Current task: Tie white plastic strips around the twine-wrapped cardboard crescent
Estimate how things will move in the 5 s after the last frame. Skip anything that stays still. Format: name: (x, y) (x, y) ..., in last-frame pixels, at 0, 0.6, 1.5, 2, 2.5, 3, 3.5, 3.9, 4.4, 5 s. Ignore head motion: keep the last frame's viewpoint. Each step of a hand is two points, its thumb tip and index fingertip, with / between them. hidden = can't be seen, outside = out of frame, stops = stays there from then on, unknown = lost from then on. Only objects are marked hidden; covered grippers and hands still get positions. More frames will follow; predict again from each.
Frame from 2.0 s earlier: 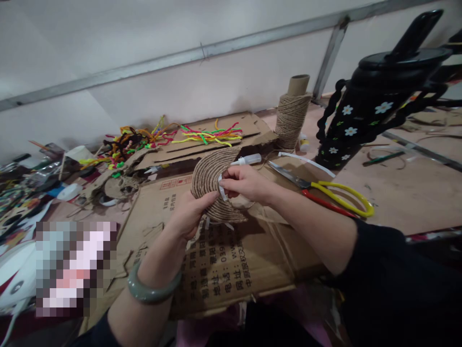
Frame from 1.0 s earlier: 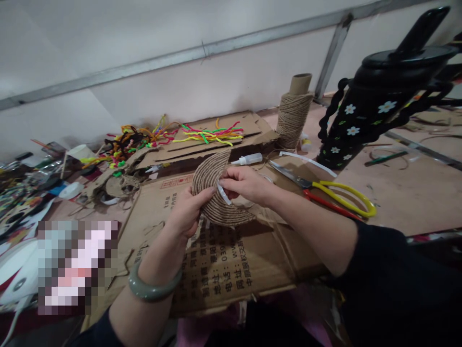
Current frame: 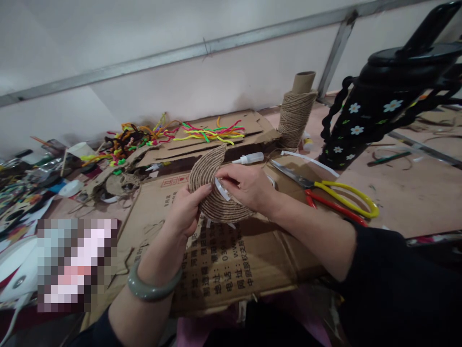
white plastic strip: (222, 190) (223, 190) (221, 189) (223, 191) (224, 193) (225, 195) (225, 195) (224, 192) (215, 185) (215, 185)
right hand: (222, 180)/(214, 181) (223, 179)/(216, 181) (222, 180)/(220, 181) (222, 182)/(223, 189) (222, 184)/(221, 188) (224, 186)/(223, 190) (224, 186)/(223, 190) (226, 185)/(223, 190) (222, 195)/(221, 196) (223, 196)/(226, 199)

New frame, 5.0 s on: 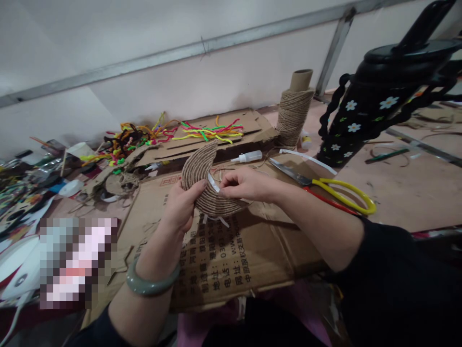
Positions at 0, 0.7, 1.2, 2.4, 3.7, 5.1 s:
twine-wrapped cardboard crescent: (198, 183) (198, 183) (199, 184) (202, 184) (213, 181) (204, 165)
white plastic strip: (214, 183) (214, 183) (215, 186) (218, 188) (211, 199) (197, 179)
left hand: (211, 181)/(205, 176) (211, 181)/(206, 176) (213, 182)/(208, 178) (216, 182)/(210, 175) (205, 179)/(199, 173) (208, 176)/(206, 188)
right hand: (221, 194)/(225, 197) (219, 189)/(230, 195) (223, 194)/(225, 198) (218, 188)/(224, 194) (222, 193)/(219, 188) (207, 189)/(209, 189)

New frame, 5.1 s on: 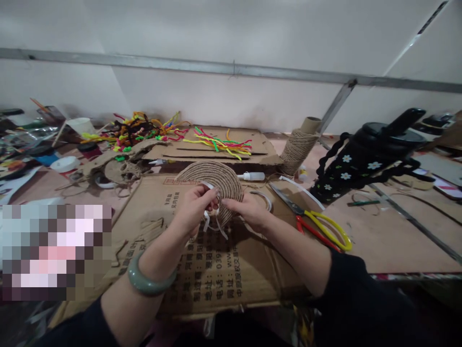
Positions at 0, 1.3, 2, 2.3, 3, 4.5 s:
twine-wrapped cardboard crescent: (218, 176) (223, 211) (219, 210) (221, 212) (227, 203) (225, 180)
white plastic strip: (211, 188) (219, 220) (216, 222) (216, 223) (223, 216) (221, 192)
left hand: (221, 188)/(216, 198) (190, 176)/(191, 183) (194, 177)/(195, 184) (209, 189)/(209, 190) (222, 202)/(215, 202) (228, 198)/(224, 199)
right hand: (220, 200)/(218, 200) (243, 183)/(241, 185) (227, 220)/(227, 203) (225, 219)/(224, 202) (228, 202)/(226, 199) (226, 199)/(226, 192)

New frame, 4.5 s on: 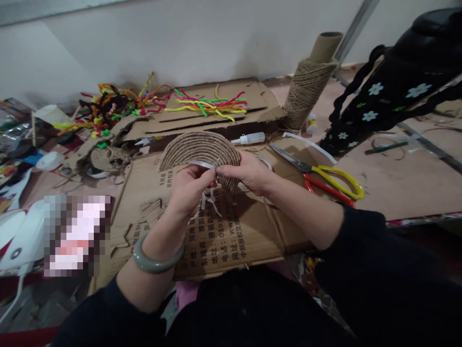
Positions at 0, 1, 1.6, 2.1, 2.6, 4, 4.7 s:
left hand: (220, 169)/(217, 171) (193, 156)/(197, 165) (205, 157)/(207, 169) (212, 164)/(210, 171) (210, 159)/(207, 167) (215, 170)/(215, 165) (214, 170)/(217, 167)
right hand: (216, 171)/(217, 163) (215, 169)/(217, 160) (218, 164)/(220, 156) (217, 166)/(218, 158) (220, 170)/(214, 165) (219, 162)/(220, 156) (218, 167)/(218, 158)

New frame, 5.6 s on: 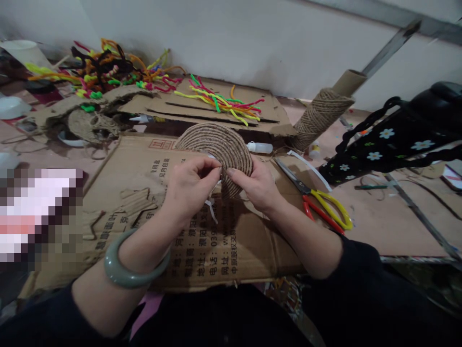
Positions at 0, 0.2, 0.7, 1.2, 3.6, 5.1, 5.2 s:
left hand: (219, 170)/(222, 169) (220, 168)/(221, 169) (221, 171)/(222, 171) (221, 169)/(220, 175) (219, 169)/(220, 176) stops

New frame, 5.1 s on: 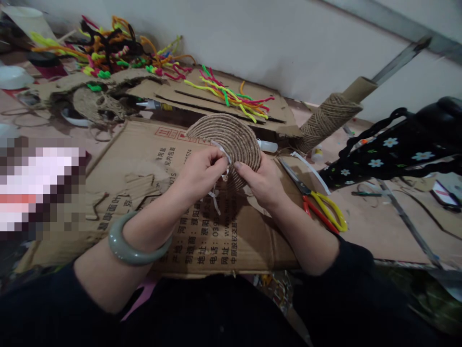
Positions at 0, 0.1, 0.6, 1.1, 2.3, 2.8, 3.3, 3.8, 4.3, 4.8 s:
left hand: (226, 162)/(224, 172) (226, 161)/(225, 171) (227, 156)/(228, 157) (232, 154)/(227, 160) (234, 157)/(228, 160) (233, 162)/(230, 163) (231, 164)/(228, 163) stops

